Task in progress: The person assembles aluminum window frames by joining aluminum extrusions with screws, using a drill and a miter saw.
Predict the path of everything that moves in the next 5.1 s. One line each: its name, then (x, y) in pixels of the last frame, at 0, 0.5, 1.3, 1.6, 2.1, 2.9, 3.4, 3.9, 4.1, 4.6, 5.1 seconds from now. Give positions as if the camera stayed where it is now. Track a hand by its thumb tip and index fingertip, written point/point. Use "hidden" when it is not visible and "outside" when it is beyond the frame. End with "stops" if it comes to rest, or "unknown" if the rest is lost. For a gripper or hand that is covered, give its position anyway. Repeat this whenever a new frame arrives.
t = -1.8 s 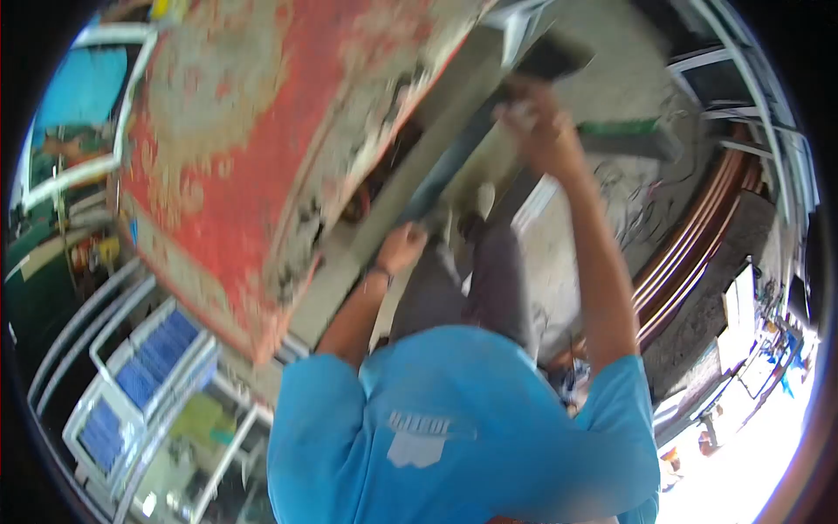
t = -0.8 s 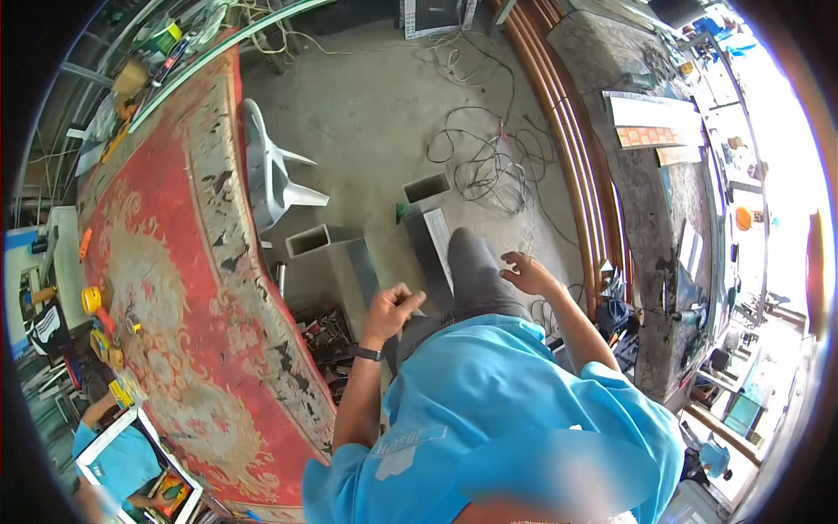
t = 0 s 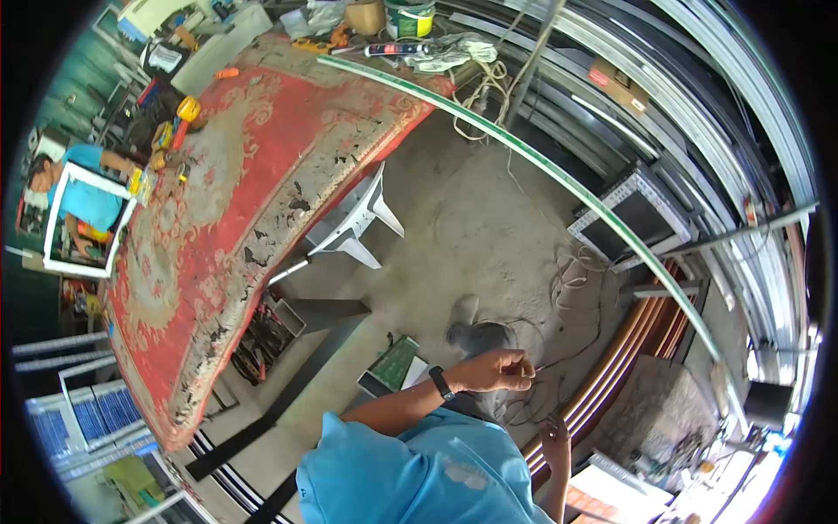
green plastic bucket of screws: (410, 16) (410, 16) (410, 16) (409, 13) outside (307, 105) (304, 102) (302, 100) stops
handful of long screws: hidden hidden hidden hidden hidden hidden hidden hidden hidden (288, 103) (271, 96)
left hand: (528, 389)/(531, 381) (513, 177)/(510, 173) (393, 1)/(387, 12) (395, 10)/(388, 9) (358, 2)/outside (296, 117)/(280, 120) (295, 117)/(278, 121) (296, 116)/(278, 119) (296, 117)/(278, 121) (297, 114)/(280, 122) (268, 101)/(260, 99)
right hand: (541, 430)/(548, 419) (564, 182)/(562, 172) outside outside outside (284, 60)/(280, 59) (305, 114)/(306, 116) (304, 113)/(304, 115) (303, 107)/(304, 108) (289, 103)/(291, 103) (271, 94)/(275, 101)

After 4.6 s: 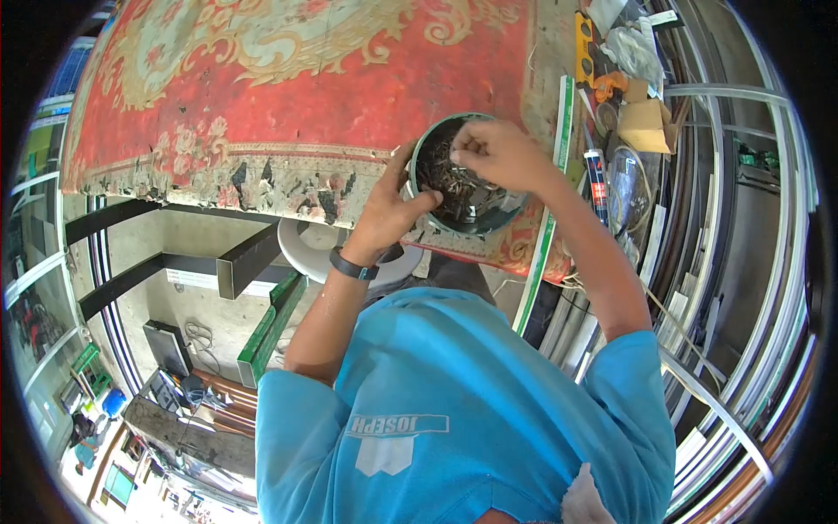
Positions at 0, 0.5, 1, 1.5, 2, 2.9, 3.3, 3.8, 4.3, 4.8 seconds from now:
handful of long screws: (457, 153) (446, 162) (355, 188) (440, 185) (347, 182) (362, 197) (445, 178) (393, 193) (346, 192) (413, 177)
left hand: (436, 198)/(419, 148) (432, 171)/(428, 155) (353, 171)/(363, 171) (435, 191)/(433, 187) (340, 155)/(352, 149) (366, 175)/(373, 174) (442, 164)/(444, 172) (391, 152)/(400, 173) (340, 163)/(355, 166) (423, 184)/(422, 171)
right hand: (456, 159)/(459, 154) (454, 151)/(443, 162) (457, 191)/(464, 183) (459, 190)/(455, 188) (468, 183)/(465, 183) (462, 188)/(467, 177) (456, 180)/(454, 197) (469, 160)/(468, 160) (475, 195)/(470, 190) (473, 184)/(471, 177)

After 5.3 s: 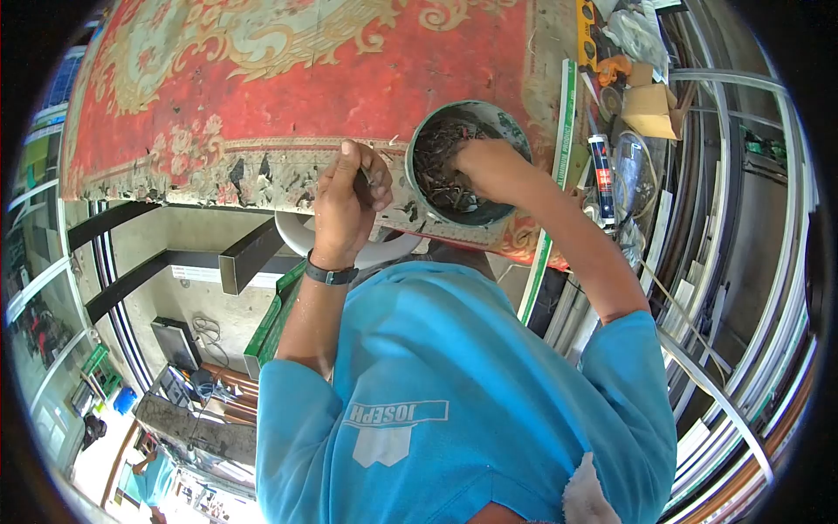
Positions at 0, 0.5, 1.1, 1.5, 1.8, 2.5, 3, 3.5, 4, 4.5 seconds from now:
handful of long screws: (363, 183) (366, 188) (377, 188) (378, 192) (399, 164) (355, 190) (379, 185) (349, 161) (351, 193) (372, 207)
left hand: (349, 145)/(366, 163) (341, 154)/(388, 149) (370, 167)/(383, 150) (382, 174)/(393, 157) (414, 165)/(411, 145) (344, 169)/(360, 159) (387, 177)/(398, 162) (329, 135)/(342, 124) (342, 160)/(354, 160) (377, 187)/(384, 178)
right hand: (478, 177)/(469, 173) (461, 166)/(463, 157) (467, 187)/(466, 180) (464, 138)/(463, 145) (431, 139)/(425, 159) (456, 168)/(450, 154) (472, 159)/(477, 165) (481, 125)/(481, 115) (467, 145)/(467, 143) (476, 136)/(473, 142)

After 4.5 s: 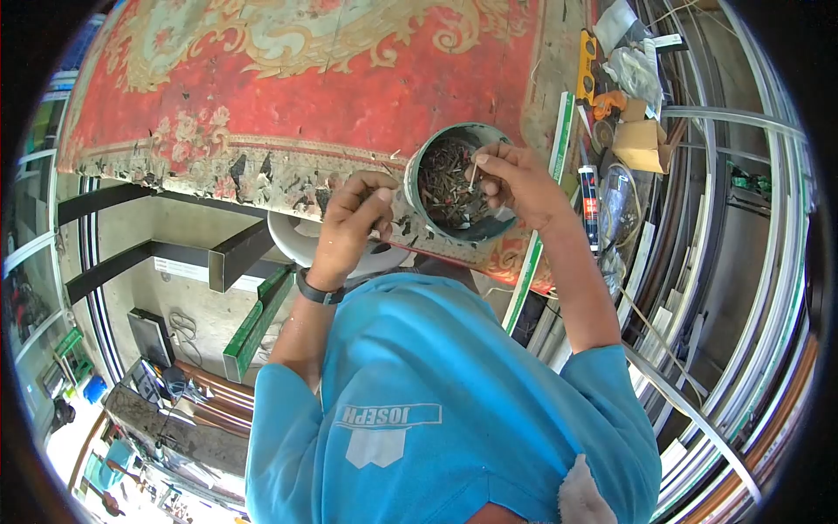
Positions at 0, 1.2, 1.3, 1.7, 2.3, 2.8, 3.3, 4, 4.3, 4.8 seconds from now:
handful of long screws: (377, 214) (344, 209) (347, 211) (374, 203) (423, 190) (430, 195) (421, 181) (426, 191) (374, 185) (359, 204)
left hand: (385, 195)/(392, 187) (348, 188)/(352, 185) (349, 187)/(355, 184) (350, 192)/(353, 195) (447, 191)/(448, 177) (429, 184)/(437, 183) (431, 175)/(432, 169) (447, 196)/(448, 184) (380, 168)/(386, 157) (361, 190)/(366, 174)
right hand: (481, 156)/(477, 162) (468, 161)/(465, 157) (463, 158)/(459, 153) (461, 157)/(459, 152) (474, 205)/(477, 201) (487, 195)/(482, 189) (494, 161)/(493, 153) (449, 193)/(442, 185) (478, 169)/(480, 158) (454, 181)/(448, 167)

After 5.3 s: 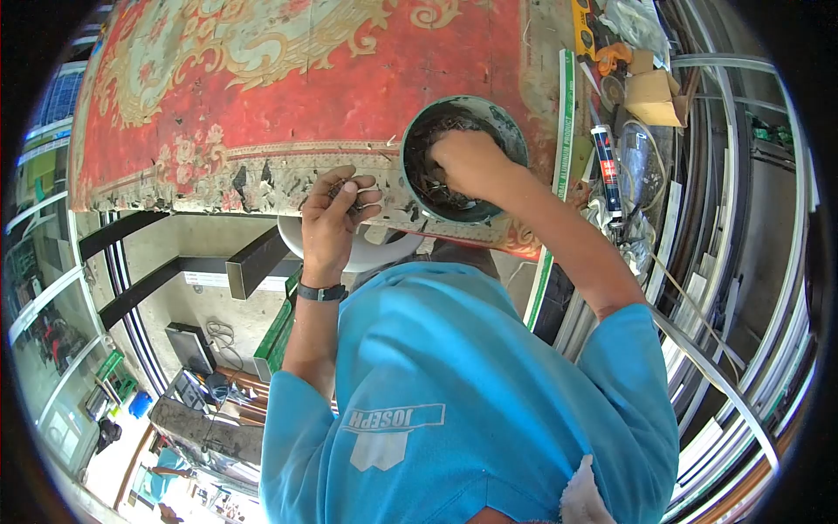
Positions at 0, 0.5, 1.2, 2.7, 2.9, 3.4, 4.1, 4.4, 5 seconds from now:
left hand: (348, 185)/(352, 169) (343, 185)/(348, 169) (341, 190)/(345, 173) (353, 233)/(365, 215) (334, 306)/(336, 282) (316, 417)/(314, 411) (294, 470)/(291, 462) (293, 470)/(291, 463) (288, 416)/(289, 408)
right hand: (452, 169)/(449, 165) (466, 140)/(464, 132) (446, 152)/(441, 144) (407, 218)/(403, 198) (378, 280)/(362, 259) (339, 403)/(328, 391) (301, 461)/(293, 453) (298, 466)/(291, 459) (314, 414)/(303, 398)

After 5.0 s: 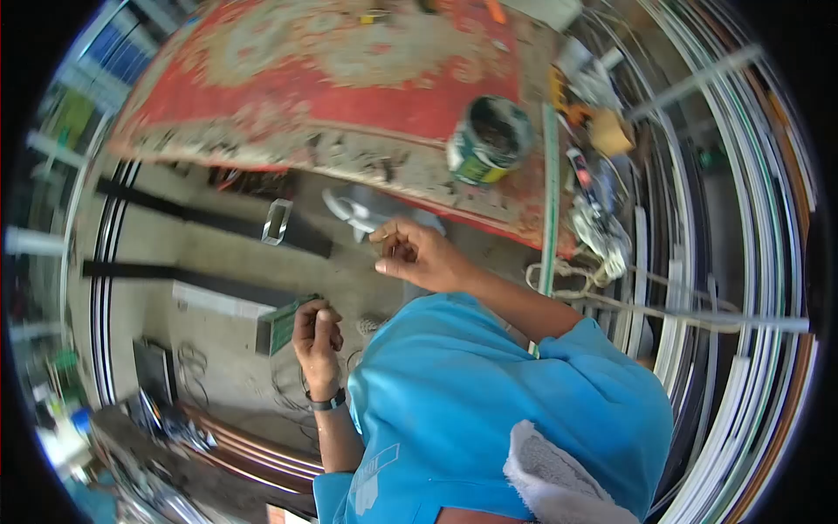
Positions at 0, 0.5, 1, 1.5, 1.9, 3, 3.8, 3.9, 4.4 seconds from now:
handful of long screws: hidden (443, 205) (440, 189) (442, 173) (435, 173) (481, 131) (481, 127) (465, 128) (471, 137)
left hand: (325, 312)/(327, 305) (448, 201)/(436, 189) (445, 185)/(435, 178) (449, 173)/(445, 164) (441, 170)/(437, 162) (496, 124)/(493, 125) (493, 121)/(494, 125) (472, 118)/(475, 120) (450, 121)/(464, 120)
right hand: (385, 266)/(380, 241) (521, 114)/(518, 101) (516, 105)/(513, 104) (494, 136)/(491, 136) (496, 141)/(491, 140) (510, 114)/(511, 117) (504, 109)/(496, 107) (502, 104)/(498, 106) (492, 106)/(488, 102)

